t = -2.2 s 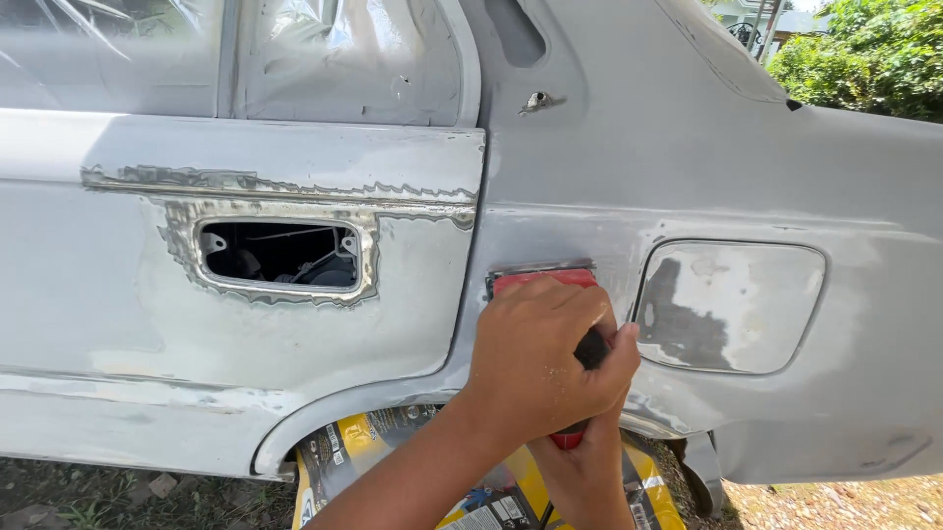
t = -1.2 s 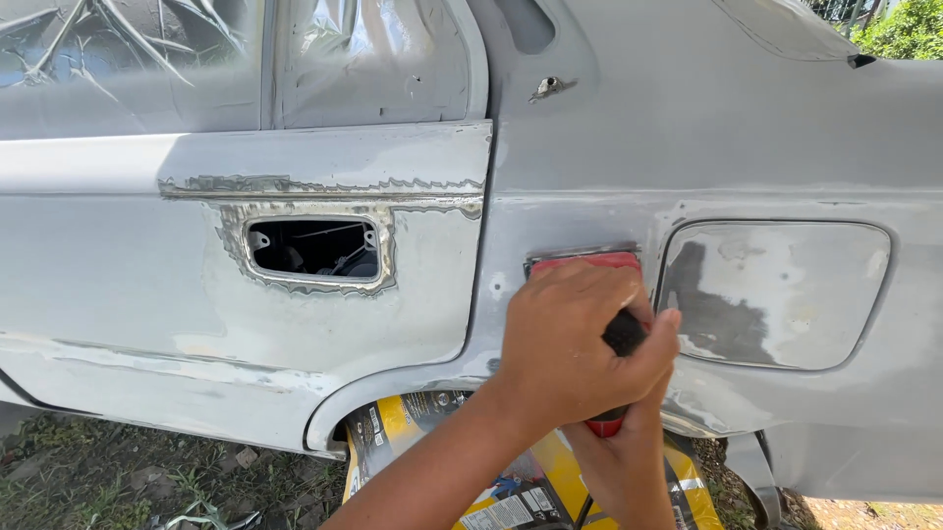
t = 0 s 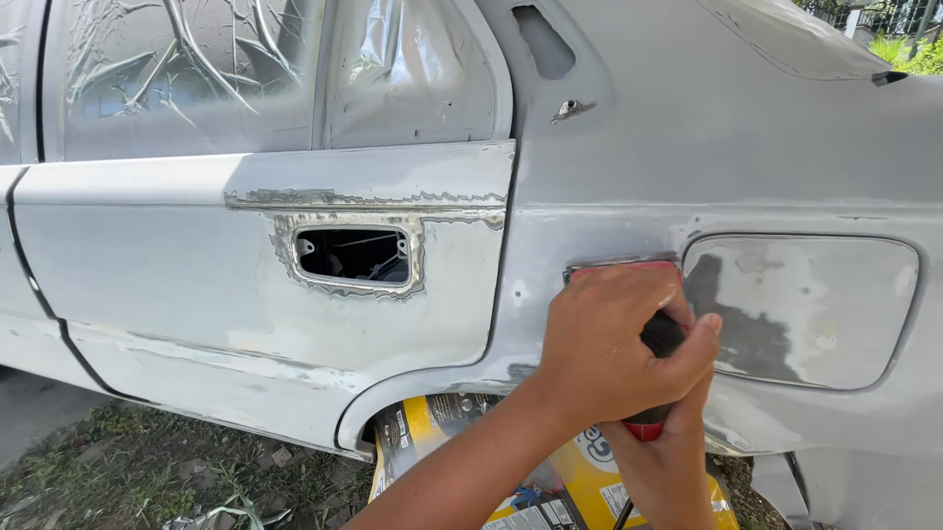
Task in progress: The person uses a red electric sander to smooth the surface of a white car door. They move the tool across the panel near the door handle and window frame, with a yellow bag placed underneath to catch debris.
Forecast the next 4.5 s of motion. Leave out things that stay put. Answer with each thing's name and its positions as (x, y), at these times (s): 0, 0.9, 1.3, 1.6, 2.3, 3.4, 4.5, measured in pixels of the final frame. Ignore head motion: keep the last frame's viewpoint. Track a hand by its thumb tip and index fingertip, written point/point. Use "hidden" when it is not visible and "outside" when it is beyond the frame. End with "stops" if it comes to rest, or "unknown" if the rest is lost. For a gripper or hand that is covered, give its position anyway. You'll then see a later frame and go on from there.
red and black electric sander: (648, 336) (592, 335) (704, 331) (613, 317) (678, 314) (674, 283) (664, 289)
left hand: (707, 321)/(670, 336) (635, 312)/(610, 336) (777, 311)/(737, 330) (647, 284)/(612, 306) (712, 278)/(684, 304) (694, 245)/(671, 266) (689, 251)/(667, 267)
right hand: (593, 401)/(696, 317) (539, 400)/(636, 315) (632, 397)/(735, 325) (555, 370)/(648, 293) (610, 369)/(710, 291) (616, 338)/(707, 266) (606, 348)/(697, 273)

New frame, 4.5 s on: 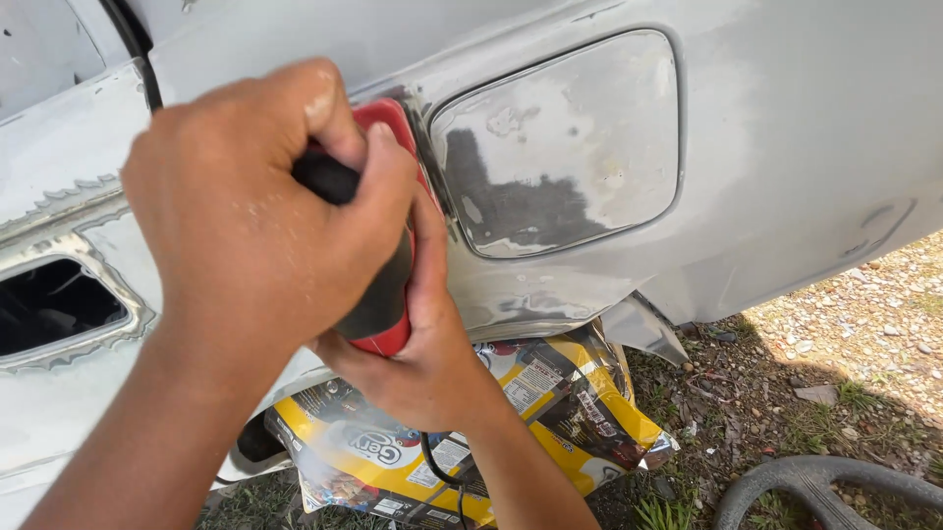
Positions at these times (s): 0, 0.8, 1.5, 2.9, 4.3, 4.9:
red and black electric sander: (355, 212) (386, 234) (418, 231) (328, 287) (298, 170) (259, 172)
left hand: (367, 142)/(329, 184) (403, 183)/(379, 227) (415, 172)/(398, 225) (318, 219)/(300, 289) (348, 391)/(341, 368) (384, 362)/(438, 357)
right hand: (310, 330)/(405, 166) (330, 369)/(402, 231) (362, 362)/(443, 188) (309, 390)/(347, 239) (297, 169)/(271, 117) (258, 174)/(220, 120)

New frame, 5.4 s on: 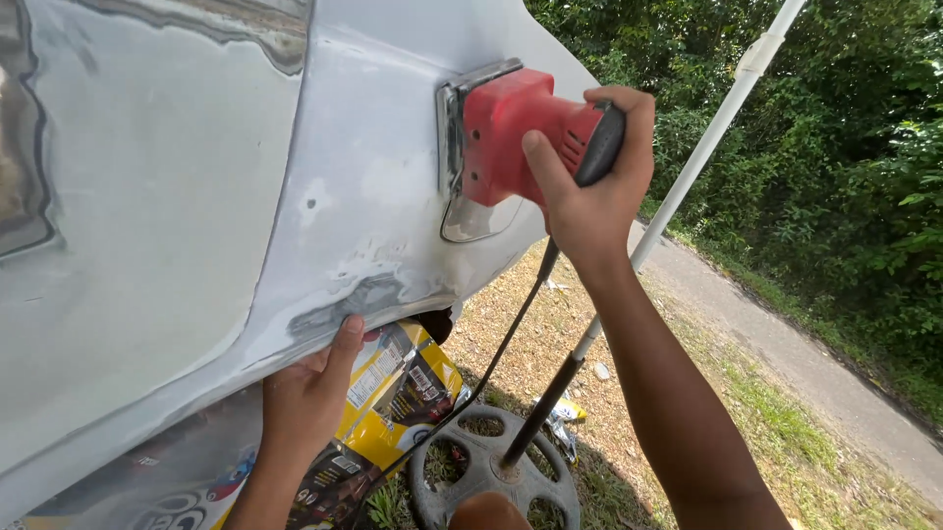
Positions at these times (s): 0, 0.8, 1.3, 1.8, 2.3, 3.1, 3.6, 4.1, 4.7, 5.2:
red and black electric sander: (526, 140) (515, 145) (512, 162) (517, 157) (508, 165) (500, 173) (522, 152) (516, 146) (527, 134) (496, 166)
left hand: (355, 326)/(357, 309) (354, 325)/(361, 302) (349, 325)/(367, 313) (356, 321)/(354, 374) (347, 329)/(359, 294) (357, 328)/(370, 303) (357, 329)/(375, 303) (354, 329)/(368, 302) (351, 331)/(363, 295) (346, 328)/(354, 354)
right hand: (537, 136)/(586, 107) (526, 154)/(575, 113) (522, 166)/(568, 137) (607, 114)/(568, 120) (573, 131)/(561, 137) (551, 157)/(544, 151) (583, 117)/(578, 121) (573, 115)/(567, 115) (577, 106)/(574, 106) (559, 139)/(553, 137)

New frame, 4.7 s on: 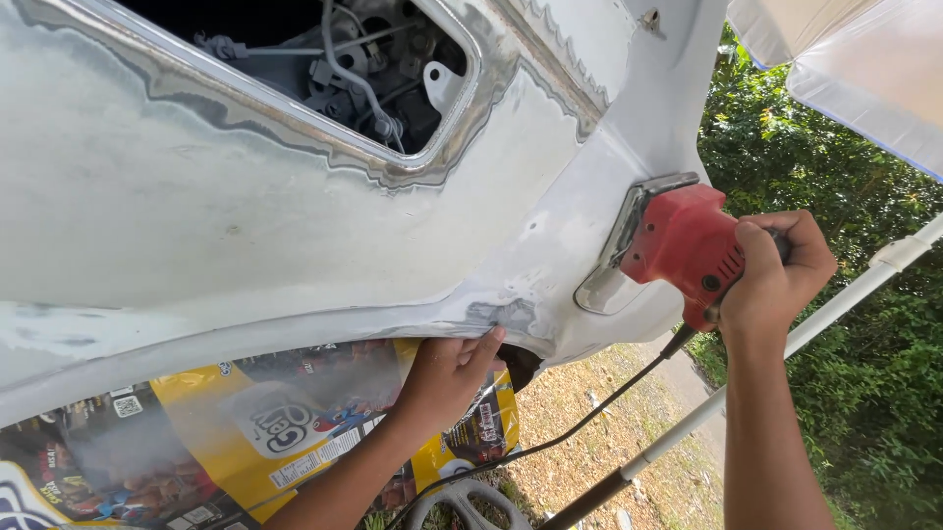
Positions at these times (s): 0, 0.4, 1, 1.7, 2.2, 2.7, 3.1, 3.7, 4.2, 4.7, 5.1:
red and black electric sander: (688, 241) (658, 256) (660, 265) (685, 242) (666, 256) (684, 246) (667, 256) (668, 258) (650, 278) (656, 261) (670, 271)
left hand: (499, 336)/(507, 315) (496, 332)/(487, 357) (527, 365)/(538, 345) (532, 361)/(541, 341) (529, 366)/(540, 345) stops
right hand: (740, 234)/(738, 233) (720, 252)/(715, 249) (721, 260)/(717, 257) (745, 230)/(739, 234) (718, 259)/(715, 256) (738, 247)/(732, 245) (725, 253)/(718, 253) (730, 256)/(720, 256) (697, 290)/(693, 286) (707, 269)/(703, 265) (724, 270)/(714, 270)

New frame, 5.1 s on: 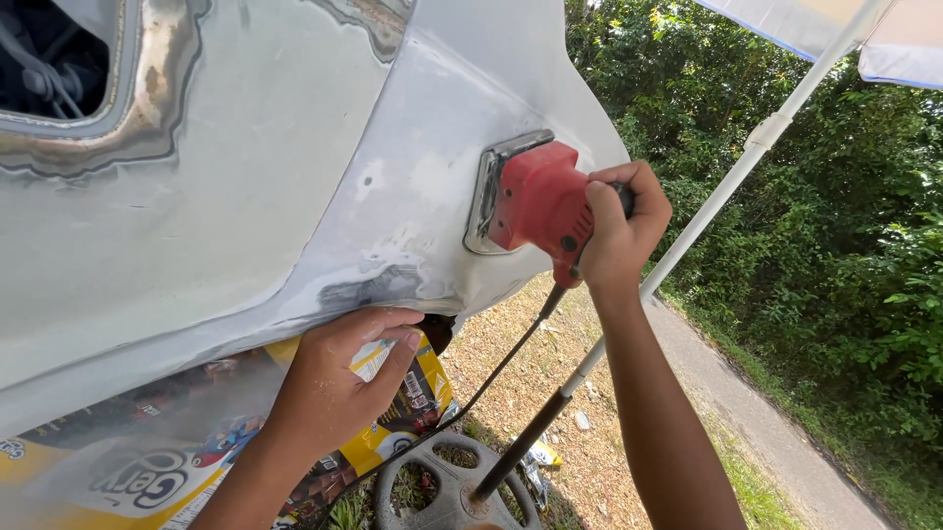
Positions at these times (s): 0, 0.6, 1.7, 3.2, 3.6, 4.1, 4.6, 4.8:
red and black electric sander: (547, 200) (555, 179) (551, 187) (528, 200) (538, 202) (489, 233) (495, 219) (492, 234)
left hand: (412, 344)/(422, 319) (418, 350)/(425, 324) (424, 353)/(434, 330) (430, 354)/(440, 330) (424, 355)/(434, 334) (430, 352)/(440, 333) (424, 356)/(436, 335) (424, 358)/(434, 335)
right hand: (599, 188)/(590, 189) (615, 155)/(607, 161) (609, 160)/(603, 164) (565, 206)/(560, 205) (586, 197)/(574, 197) (514, 268)/(519, 266) (532, 243)/(531, 233) (513, 275)/(518, 271)

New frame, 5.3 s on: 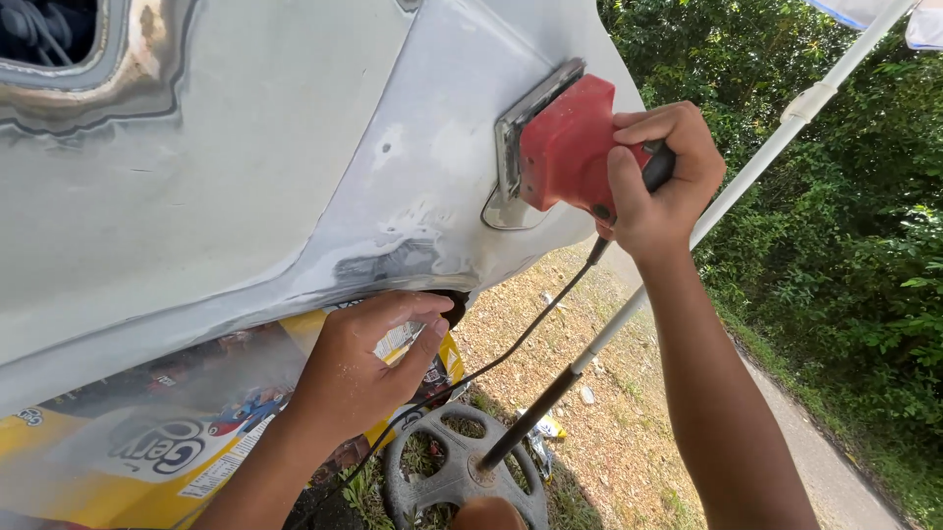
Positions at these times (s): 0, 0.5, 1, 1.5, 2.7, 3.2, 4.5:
red and black electric sander: (575, 147) (560, 160) (584, 158) (580, 144) (587, 146) (595, 137) (562, 169)
left hand: (440, 330)/(452, 307) (451, 331)/(462, 311) (454, 340)/(465, 317) (455, 337)/(463, 319) (464, 337)/(473, 317) (461, 341)/(471, 319) (456, 339)/(466, 318)
right hand: (628, 149)/(621, 144) (596, 191)/(597, 185) (639, 151)/(631, 144) (648, 120)/(638, 124) (652, 122)/(645, 132) (661, 107)/(661, 122) (627, 150)/(624, 162)

